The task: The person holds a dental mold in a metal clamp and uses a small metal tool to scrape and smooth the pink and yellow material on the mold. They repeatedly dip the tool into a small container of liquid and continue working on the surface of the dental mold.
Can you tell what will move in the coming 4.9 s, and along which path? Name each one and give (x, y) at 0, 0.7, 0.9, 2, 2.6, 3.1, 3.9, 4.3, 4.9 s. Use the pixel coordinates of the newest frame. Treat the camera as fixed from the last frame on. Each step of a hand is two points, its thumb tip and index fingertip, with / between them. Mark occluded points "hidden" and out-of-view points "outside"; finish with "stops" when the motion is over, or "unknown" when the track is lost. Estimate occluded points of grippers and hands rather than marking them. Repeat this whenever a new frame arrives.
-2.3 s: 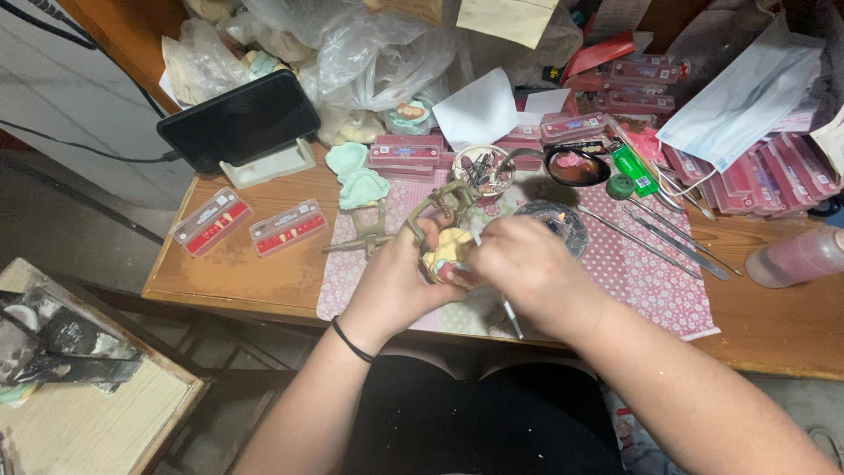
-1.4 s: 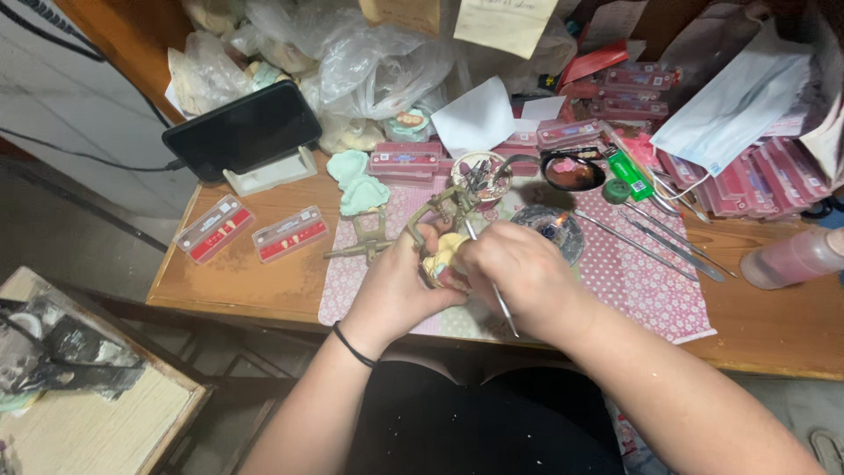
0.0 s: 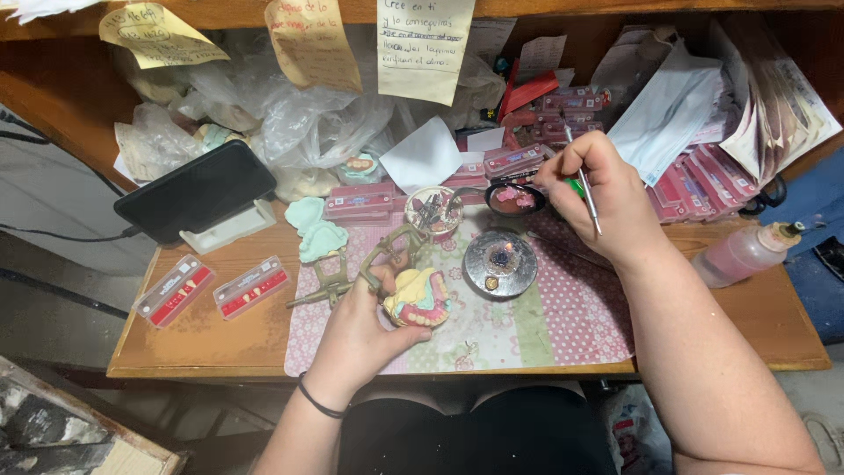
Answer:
dental mold in brass clamp: (411, 285) (407, 291) (401, 289) (418, 237) (416, 241) (434, 251) stops
slim metal wax carving tool: (584, 182) (637, 164) (659, 221) (598, 253) (593, 227) (565, 269) (543, 290) (542, 298) (537, 298)
left hand: (436, 336)/(394, 291) (417, 332)/(384, 312) (410, 330)/(381, 307) (420, 280)/(385, 208) (444, 291)/(390, 202) (449, 300)/(405, 220) (447, 303)/(401, 223) (447, 304)/(400, 223) (445, 302)/(411, 223)
right hand: (545, 182)/(565, 173) (609, 159)/(594, 136) (609, 217)/(595, 203) (584, 245)/(578, 242) (592, 216)/(577, 215) (570, 267)/(550, 261) (543, 295)/(526, 290) (542, 303)/(526, 295) (534, 304)/(517, 296)

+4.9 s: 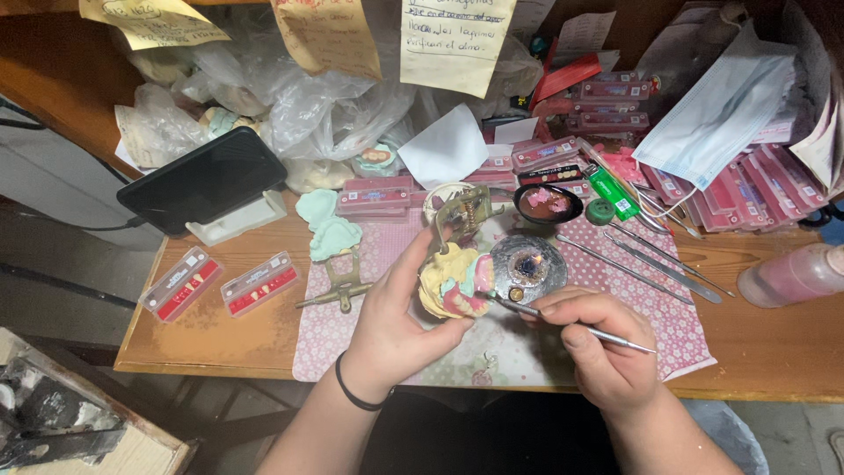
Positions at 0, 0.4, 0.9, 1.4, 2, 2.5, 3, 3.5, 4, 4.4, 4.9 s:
dental mold in brass clamp: (455, 267) (455, 267) (456, 266) (453, 265) (436, 262) (436, 252) (434, 257) (435, 257) (438, 255) (437, 260) (437, 263)
slim metal wax carving tool: (572, 325) (566, 321) (566, 300) (607, 293) (610, 276) (644, 246) (636, 243) (563, 319) (604, 293) (627, 241) (578, 299)
left hand: (466, 318)/(431, 230) (464, 319)/(433, 229) (466, 320)/(432, 229) (469, 321)/(427, 234) (462, 314)/(414, 264) (462, 307)/(415, 264) (461, 307)/(413, 272) (460, 306)/(414, 275) (463, 300)/(419, 273) (466, 308)/(420, 280) (472, 308)/(436, 247)
right hand: (569, 333)/(548, 320) (564, 331)/(544, 316) (570, 314)/(555, 296) (612, 298)/(587, 278) (630, 261)/(596, 266) (656, 235)/(627, 234) (659, 237)/(629, 232) (572, 330)/(546, 314) (615, 301)/(591, 286) (634, 234)/(612, 228) (598, 304)/(573, 293)

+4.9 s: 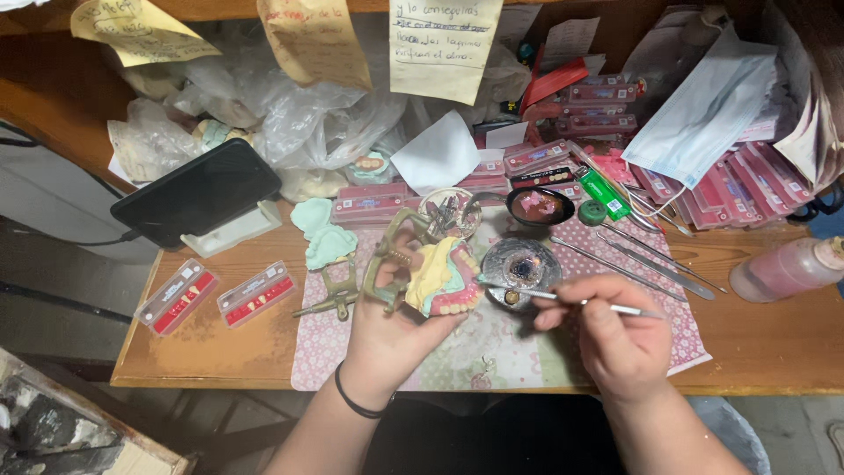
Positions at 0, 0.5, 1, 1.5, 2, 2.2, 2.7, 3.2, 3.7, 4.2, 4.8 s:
slim metal wax carving tool: (570, 301) (569, 316) (572, 315) (617, 244) (571, 310) (564, 308) (572, 305) (559, 324) (560, 320) (563, 322) (552, 319)
left hand: (466, 313)/(428, 253) (463, 309)/(427, 255) (461, 309)/(426, 247) (464, 315)/(408, 234) (467, 316)/(415, 231) (465, 315)/(416, 230) (465, 318)/(411, 227) (465, 320)/(411, 230) (468, 323)/(418, 250) (467, 322)/(410, 241) (465, 324)/(410, 241)
right hand: (589, 305)/(565, 295) (573, 322)/(552, 310) (582, 326)/(559, 313) (624, 234)/(602, 231) (578, 313)/(554, 303) (574, 315)/(553, 306) (587, 315)/(568, 304) (569, 335)/(541, 321) (565, 326)/(540, 310) (571, 328)/(544, 314) (556, 329)/(532, 310)

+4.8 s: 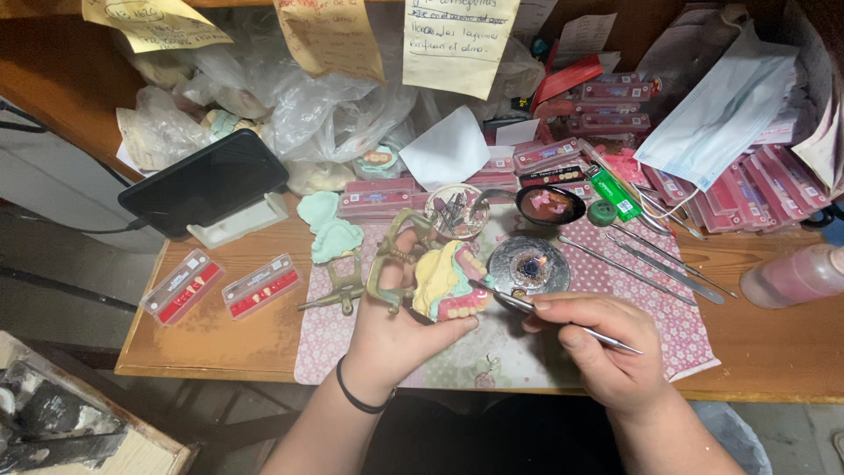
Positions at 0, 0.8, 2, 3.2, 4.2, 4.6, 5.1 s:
slim metal wax carving tool: (562, 321) (564, 326) (617, 284) (557, 317) (573, 327) (643, 266) (634, 252)
left hand: (472, 323)/(418, 238) (473, 319)/(420, 237) (467, 316)/(411, 239) (482, 312)/(464, 249) (473, 318)/(427, 236) (472, 315)/(435, 241) (463, 311)/(432, 244)
right hand: (566, 331)/(541, 311) (572, 339)/(549, 318) (636, 270)/(608, 276) (562, 330)/(542, 314) (578, 337)/(553, 318) (645, 252)/(624, 249) (649, 244)/(621, 240)

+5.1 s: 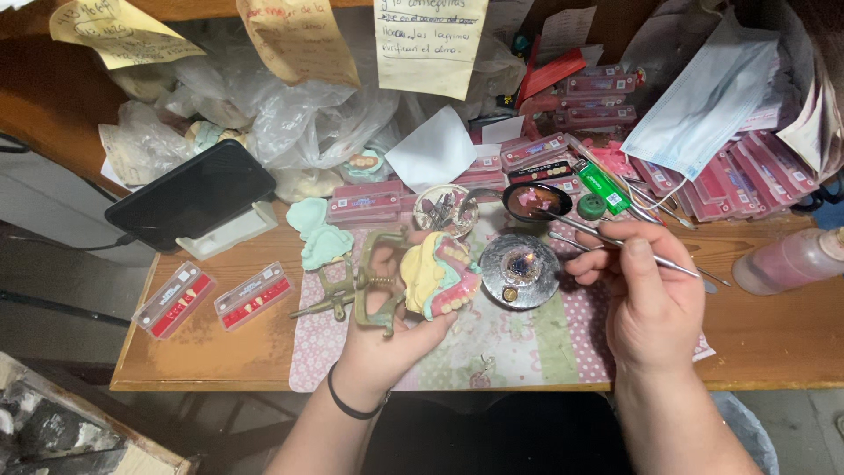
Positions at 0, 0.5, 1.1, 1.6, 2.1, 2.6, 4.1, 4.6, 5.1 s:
slim metal wax carving tool: (620, 245) (548, 317) (560, 318) (611, 272) (612, 273) (613, 274) (559, 319) (553, 333) (547, 343)
left hand: (452, 312)/(418, 246) (455, 310)/(422, 242) (455, 310)/(422, 243) (455, 315)/(407, 257) (456, 315)/(411, 253) (463, 315)/(417, 251) (466, 324)/(410, 268) stops
right hand: (633, 237)/(606, 234) (557, 330)/(533, 316) (571, 331)/(545, 319) (621, 256)/(599, 261) (622, 257)/(599, 263) (621, 258)/(598, 264) (568, 330)/(539, 314) (559, 350)/(531, 329) (554, 365)/(525, 342)

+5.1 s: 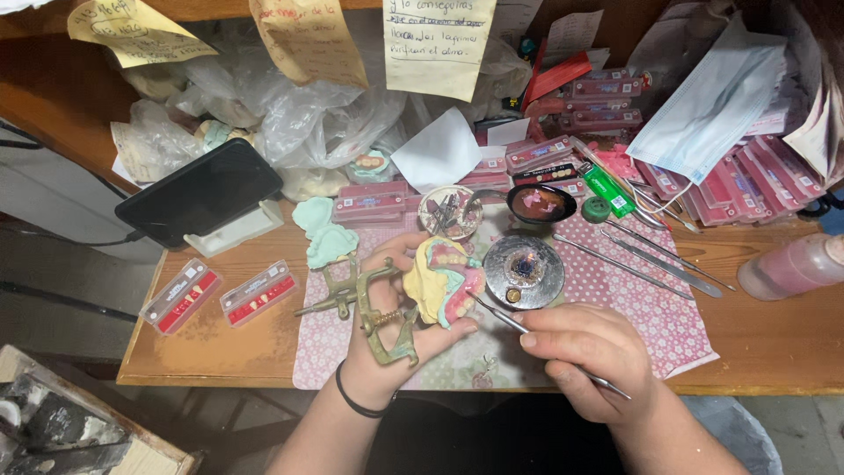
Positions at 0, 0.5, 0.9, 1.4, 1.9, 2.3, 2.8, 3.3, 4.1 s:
slim metal wax carving tool: (550, 346) (553, 344) (563, 337) (629, 239) (602, 280) (557, 320) (552, 318) (548, 321) (558, 314)
left hand: (470, 327)/(413, 267) (470, 325)/(412, 265) (467, 327)/(410, 269) (466, 317)/(415, 244) (467, 324)/(418, 274) (463, 325)/(415, 272) (467, 325)/(421, 244) (468, 326)/(420, 267) (466, 328)/(415, 272)
right hand: (557, 368)/(528, 344) (556, 365)/(531, 341) (566, 356)/(537, 335) (638, 228)/(613, 227) (614, 282)/(585, 269) (559, 325)/(539, 314) (554, 325)/(533, 309) (546, 333)/(527, 318) (565, 323)/(541, 310)

